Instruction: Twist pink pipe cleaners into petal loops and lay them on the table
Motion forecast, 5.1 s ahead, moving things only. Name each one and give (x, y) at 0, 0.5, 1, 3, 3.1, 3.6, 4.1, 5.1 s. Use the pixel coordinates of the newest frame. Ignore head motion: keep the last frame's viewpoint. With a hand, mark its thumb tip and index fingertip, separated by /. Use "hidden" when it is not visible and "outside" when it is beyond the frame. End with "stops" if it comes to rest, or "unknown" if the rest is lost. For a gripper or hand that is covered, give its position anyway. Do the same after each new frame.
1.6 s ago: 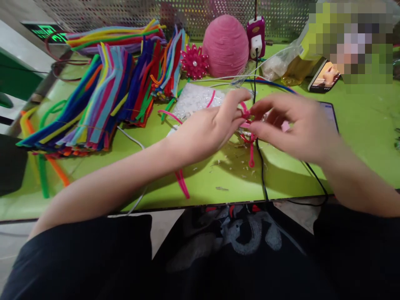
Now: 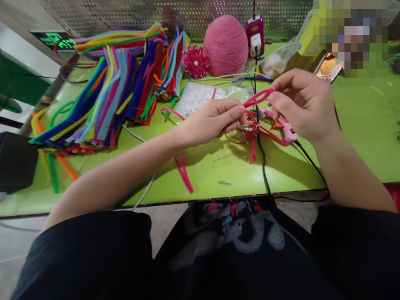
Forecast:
scissors with yellow and red handles: (248, 127) (248, 127) (248, 127) (244, 117) (249, 110) (271, 107) (265, 110) (272, 108)
pink pipe cleaner: (258, 98) (255, 110) (241, 76) (236, 76) (215, 40) (233, 74) (227, 71) (249, 85)
left hand: (245, 108)/(241, 127) (237, 123)/(227, 137) (251, 82)/(234, 101) (242, 82)/(234, 88) (225, 54)/(210, 74) (238, 76)/(235, 91) (235, 80)/(227, 89) (255, 92)/(242, 108)
right hand: (267, 101)/(266, 100) (270, 91)/(287, 105) (248, 71)/(259, 78) (235, 120)/(241, 123) (243, 124)/(244, 121) (258, 93)/(258, 120) (253, 93)/(258, 135) (267, 75)/(259, 130)

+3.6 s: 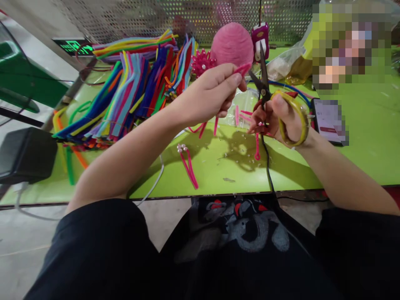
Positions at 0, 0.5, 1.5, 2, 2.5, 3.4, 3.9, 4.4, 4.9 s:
scissors with yellow and red handles: (275, 104) (270, 105) (276, 104) (274, 100) (254, 118) (251, 130) stops
pink pipe cleaner: (239, 75) (233, 72) (256, 85) (251, 82) (232, 86) (223, 91) (178, 108) stops
pink pipe cleaner: (199, 130) (199, 130) (199, 130) (199, 130) (199, 130) (199, 130) (199, 130) (216, 113) (239, 102)
left hand: (243, 77)/(241, 91) (241, 80)/(233, 88) (260, 90)/(247, 107) (253, 87)/(244, 108) (231, 66)/(239, 94) (216, 103)/(204, 117) (187, 100)/(189, 88) (212, 117)/(215, 120) (246, 93)/(241, 106)
right hand: (263, 90)/(262, 118) (259, 90)/(262, 132) (272, 73)/(263, 127) (271, 71)/(268, 123) (246, 129)/(267, 137) (240, 76)/(243, 88) (257, 110)/(261, 115) (229, 127)/(226, 112) (235, 98)/(248, 109)

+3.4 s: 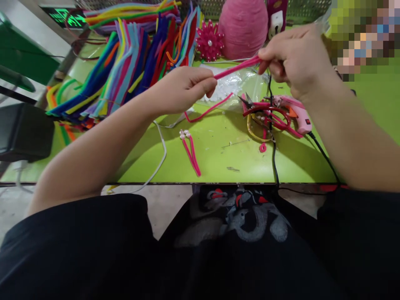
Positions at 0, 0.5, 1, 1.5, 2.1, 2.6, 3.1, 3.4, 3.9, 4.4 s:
scissors with yellow and red handles: (259, 118) (259, 118) (259, 118) (259, 118) (259, 114) (268, 102) (298, 75) (299, 78) (296, 82) (309, 82)
pink pipe cleaner: (234, 68) (182, 86) stops
pink pipe cleaner: (201, 116) (201, 116) (226, 93) (255, 76) (238, 68) (237, 31) (241, 38) (244, 43) (258, 58) hidden
left hand: (224, 84)/(209, 100) (191, 79)/(193, 67) (219, 99)/(221, 104) (263, 69)/(252, 88) (242, 72)/(245, 79) (238, 40)/(235, 56) unknown
right hand: (253, 54)/(256, 68) (266, 96)/(271, 102) (236, 112)/(233, 95) (248, 76)/(260, 91) (259, 117)/(268, 108) (267, 115)/(275, 118) (323, 39)/(272, 110) (311, 58)/(276, 117) (309, 47)/(272, 113) (337, 34)/(270, 122)

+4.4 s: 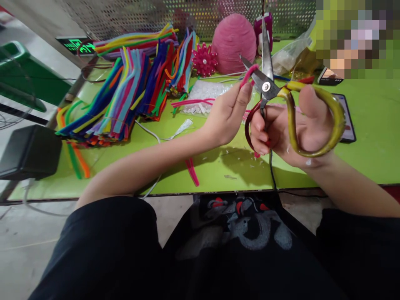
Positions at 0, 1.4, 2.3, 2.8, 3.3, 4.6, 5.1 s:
scissors with yellow and red handles: (280, 102) (258, 114) (245, 120) stops
smartphone playing a video: (338, 67) (338, 67) (338, 67) (338, 67) (338, 67) (350, 58) (323, 71)
pink pipe cleaner: hidden (243, 79) (253, 112) (250, 95) (249, 87) (239, 117) (246, 118)
right hand: (300, 61)/(261, 132) (247, 120)/(266, 130) (263, 101)/(277, 120) (267, 96)/(276, 107) (243, 110)/(256, 115) (346, 65)/(361, 64) (244, 128)/(243, 131)

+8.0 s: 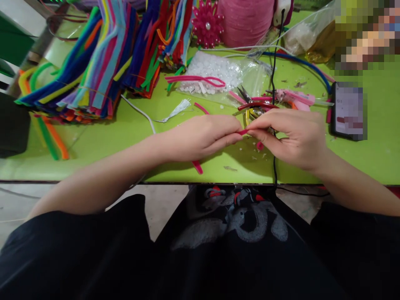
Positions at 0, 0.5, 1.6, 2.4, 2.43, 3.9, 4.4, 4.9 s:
pink pipe cleaner: (243, 133) (242, 113) (254, 112) (245, 116) (243, 115) (246, 125) (240, 129) (239, 112)
left hand: (243, 137)/(230, 146) (235, 115)/(224, 128) (240, 110)/(221, 130) (231, 123)/(218, 115) (230, 123)/(218, 117) (231, 119)/(215, 129) (227, 122)/(210, 132) (204, 85)/(205, 87)
right hand: (249, 129)/(243, 139) (255, 114)/(259, 123) (265, 112)/(269, 122) (251, 119)/(269, 124) (251, 118)/(269, 124) (251, 122)/(266, 135) (252, 131)/(267, 140) (246, 118)/(253, 122)

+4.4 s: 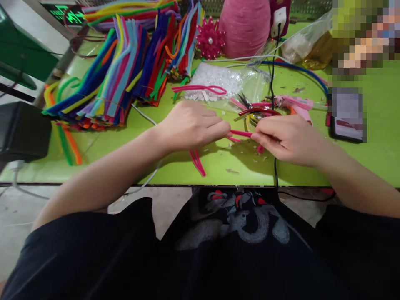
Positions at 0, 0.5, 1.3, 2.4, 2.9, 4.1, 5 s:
pink pipe cleaner: (241, 133) (240, 117) (243, 129) stops
short pink pipe cleaner: (233, 139) (233, 139) (237, 118) (239, 131) (247, 130) (246, 160) (244, 146)
left hand: (228, 127)/(212, 137) (207, 93)/(207, 94) (243, 129)/(227, 130) (239, 137)/(237, 133) (237, 133)/(231, 139) (244, 165)/(236, 176) (238, 145)/(212, 151)
right hand: (252, 135)/(266, 143) (247, 123)/(253, 127) (247, 116)/(243, 122) (230, 134)/(250, 131) (237, 139)/(244, 134) (238, 164)/(255, 166) (244, 148)/(266, 155)

